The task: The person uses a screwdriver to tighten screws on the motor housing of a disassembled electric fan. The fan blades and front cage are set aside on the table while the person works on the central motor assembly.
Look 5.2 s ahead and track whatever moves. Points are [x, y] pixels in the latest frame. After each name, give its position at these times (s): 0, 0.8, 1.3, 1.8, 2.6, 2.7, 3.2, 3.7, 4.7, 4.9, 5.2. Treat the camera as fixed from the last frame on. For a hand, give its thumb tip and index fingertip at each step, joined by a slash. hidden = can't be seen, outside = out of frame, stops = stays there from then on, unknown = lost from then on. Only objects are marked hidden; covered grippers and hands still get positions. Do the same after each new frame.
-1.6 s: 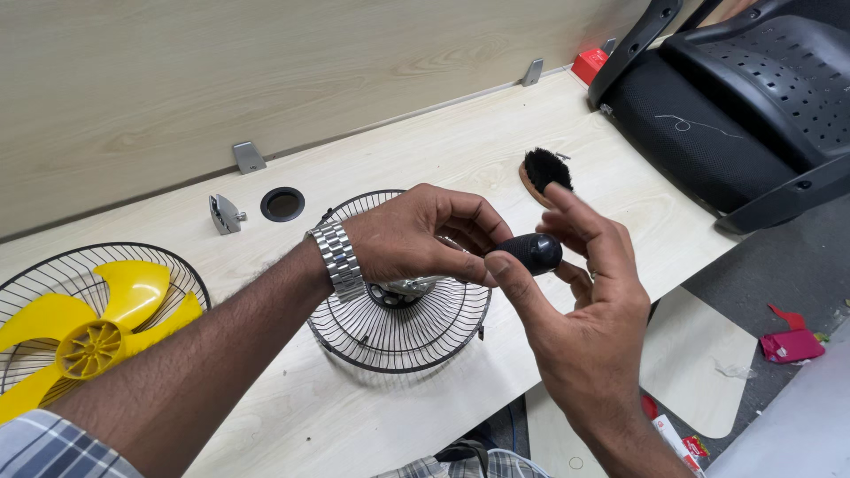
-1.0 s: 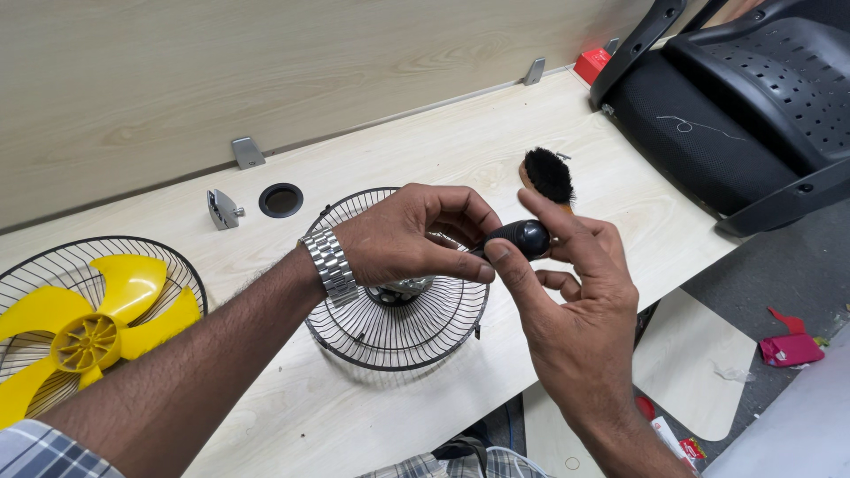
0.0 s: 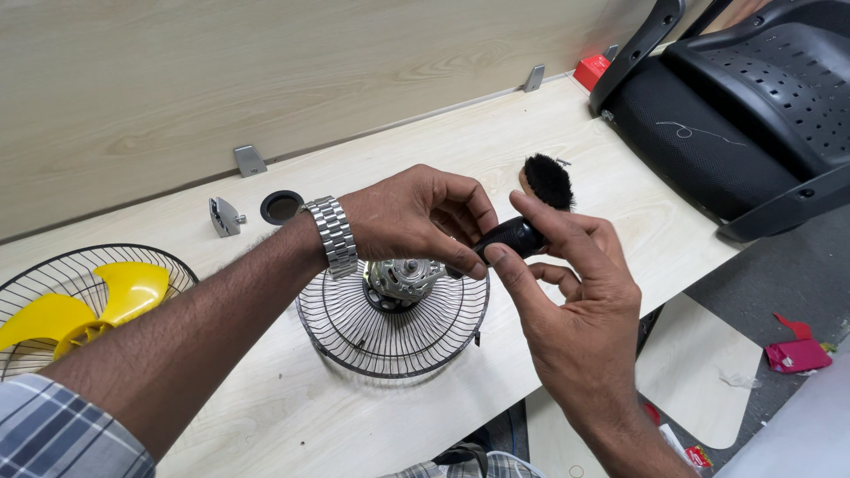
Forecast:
black-handled screwdriver: [485, 248] [489, 250] [502, 242] [511, 236] [484, 295] [491, 299] [499, 291] [496, 278] [464, 262] stops
fan motor with rear wire cage: [398, 281] [401, 271] [403, 267] [411, 273] [414, 267] stops
left hand: [477, 263]/[493, 239] [405, 295]/[410, 284] [413, 292]/[402, 278] [412, 289]/[401, 276] [434, 300]/[396, 230] [436, 301]/[401, 231] [431, 303]/[389, 246] [433, 299]/[390, 240] [436, 291]/[388, 237] stops
right hand: [498, 259]/[514, 203] [536, 251]/[552, 196] [550, 241]/[566, 192] [556, 219]/[564, 177] [435, 270]/[435, 261] [439, 273]/[445, 250] [443, 270]/[443, 246] [446, 263]/[441, 245] [442, 276]/[441, 274] [444, 270]/[444, 271] [446, 269]/[442, 264]

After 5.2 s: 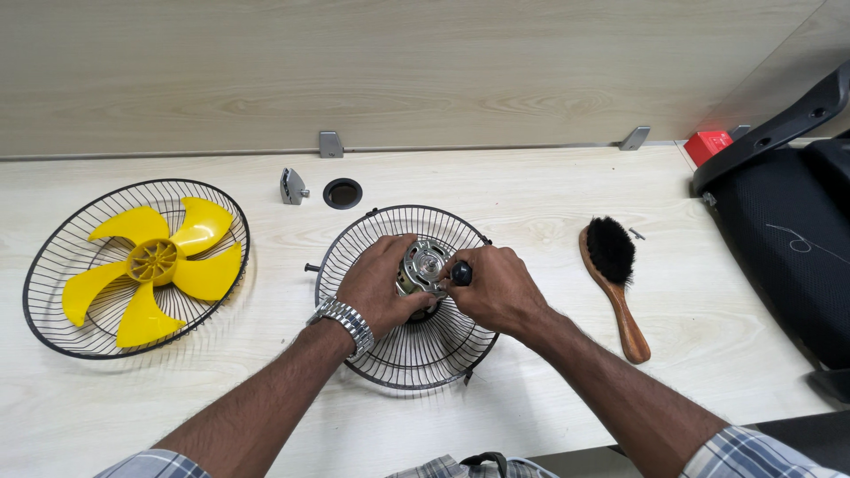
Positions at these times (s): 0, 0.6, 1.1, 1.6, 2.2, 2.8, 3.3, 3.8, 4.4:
black-handled screwdriver: [475, 284] [482, 282] [482, 278] [486, 280] [486, 274] [486, 277] [498, 280] [485, 276] [486, 279]
right hand: [452, 288]/[451, 283] [459, 289]/[452, 280] [444, 282]/[458, 292] [451, 285]/[453, 279] [445, 279]/[470, 290] [442, 285]/[460, 289] stops

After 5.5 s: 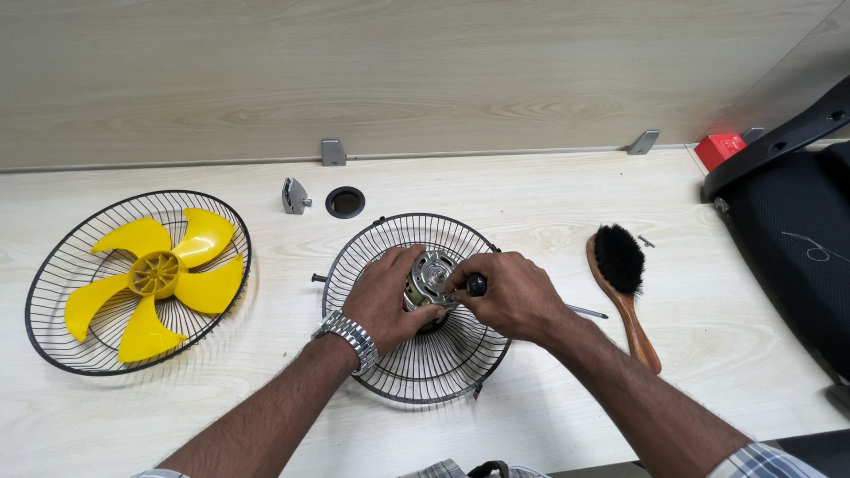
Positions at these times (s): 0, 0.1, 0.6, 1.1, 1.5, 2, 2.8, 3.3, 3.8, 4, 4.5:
black-handled screwdriver: [506, 292] [505, 290] [510, 293] [512, 303] [509, 306] [507, 303] [502, 298] [505, 292] [567, 308] [568, 318] [587, 314]
long thin metal screw: hidden hidden hidden hidden hidden hidden hidden [446, 291] [488, 264] [489, 275] [524, 270]
left hand: [441, 316]/[419, 248] [441, 317]/[419, 249] [441, 317]/[418, 248] [441, 315]/[418, 247] [443, 316]/[419, 247] [443, 315]/[419, 247] [443, 314]/[420, 245] [443, 315]/[421, 245] [445, 318]/[419, 246] [444, 321]/[418, 245] [435, 251]/[414, 220]
right hand: [462, 300]/[459, 293] [456, 294]/[444, 274] [458, 296]/[461, 289] [461, 298]/[460, 290] [466, 301]/[456, 293] [461, 291]/[456, 268] [458, 300]/[456, 293] [454, 288]/[463, 291] [498, 260]/[497, 252] [498, 270]/[503, 270] [534, 262]/[532, 266]

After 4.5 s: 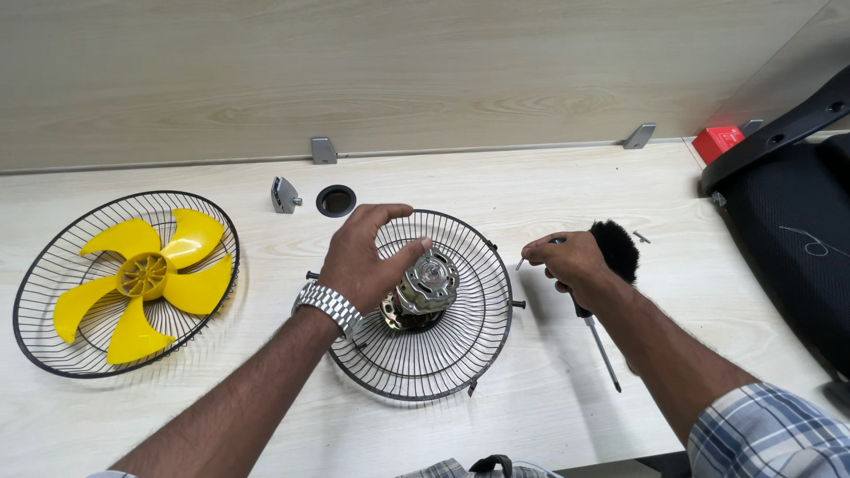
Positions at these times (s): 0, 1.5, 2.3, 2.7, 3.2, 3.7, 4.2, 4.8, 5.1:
black-handled screwdriver: [582, 307] hidden [544, 292] stops
left hand: [428, 246]/[407, 215] [420, 300]/[416, 255] [423, 287]/[411, 244] [420, 279]/[416, 237] [422, 283]/[411, 244] [422, 286]/[407, 247] [420, 282]/[411, 243] [431, 326]/[407, 236] [428, 323]/[409, 248]
right hand: [529, 256]/[527, 261] [463, 245]/[470, 248] [441, 254]/[445, 258] [440, 271]/[448, 252] [440, 277]/[447, 257] [439, 277]/[445, 259] [439, 275]/[446, 257] [428, 307]/[455, 253] [420, 316]/[433, 247]

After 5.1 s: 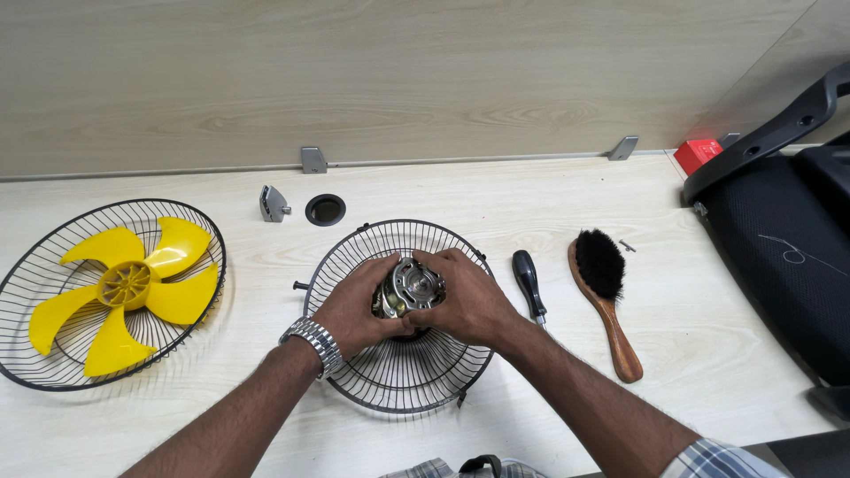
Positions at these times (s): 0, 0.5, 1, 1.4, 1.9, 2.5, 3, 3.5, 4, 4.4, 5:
black-handled screwdriver: [535, 305] [535, 305] [533, 309] [533, 306] [489, 225] [464, 248] [458, 251] [460, 251] [456, 270] [459, 271] [458, 259]
left hand: [416, 335]/[399, 258] [415, 338]/[403, 261] [420, 341]/[398, 261] [425, 338]/[395, 262] [425, 334]/[390, 263] [417, 328]/[385, 260] [412, 324]/[390, 269] [409, 324]/[396, 318] [415, 335]/[390, 293] [419, 335]/[389, 261] [423, 321]/[389, 264]
right hand: [408, 329]/[423, 258] [408, 329]/[426, 261] [502, 278]/[522, 256] [523, 303]/[535, 278] [496, 216]/[557, 155] [460, 251]/[517, 172] [453, 253]/[506, 177] [444, 251]/[498, 185] [474, 239]/[495, 201] [478, 241]/[498, 199] [481, 228]/[494, 183]

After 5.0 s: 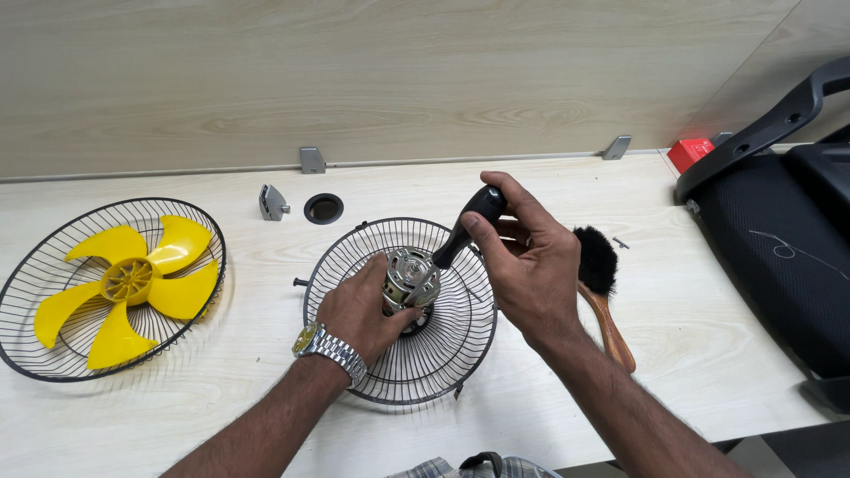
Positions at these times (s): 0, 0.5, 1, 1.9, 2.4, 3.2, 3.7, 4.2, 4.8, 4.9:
left hand: [417, 318]/[384, 262] [416, 319]/[381, 255] [416, 319]/[380, 253] [417, 320]/[380, 252] [418, 317]/[379, 254] [418, 318]/[379, 254] [419, 317]/[378, 254] [412, 336]/[369, 259] [393, 333]/[387, 322] [396, 331]/[389, 322]
right hand: [472, 223]/[484, 180] [458, 207]/[471, 176] [457, 205]/[459, 177] [457, 205]/[460, 179] [463, 206]/[470, 177] [458, 207]/[467, 177] [464, 205]/[471, 175] [472, 208]/[489, 166] [472, 207]/[488, 157] [462, 206]/[477, 168]

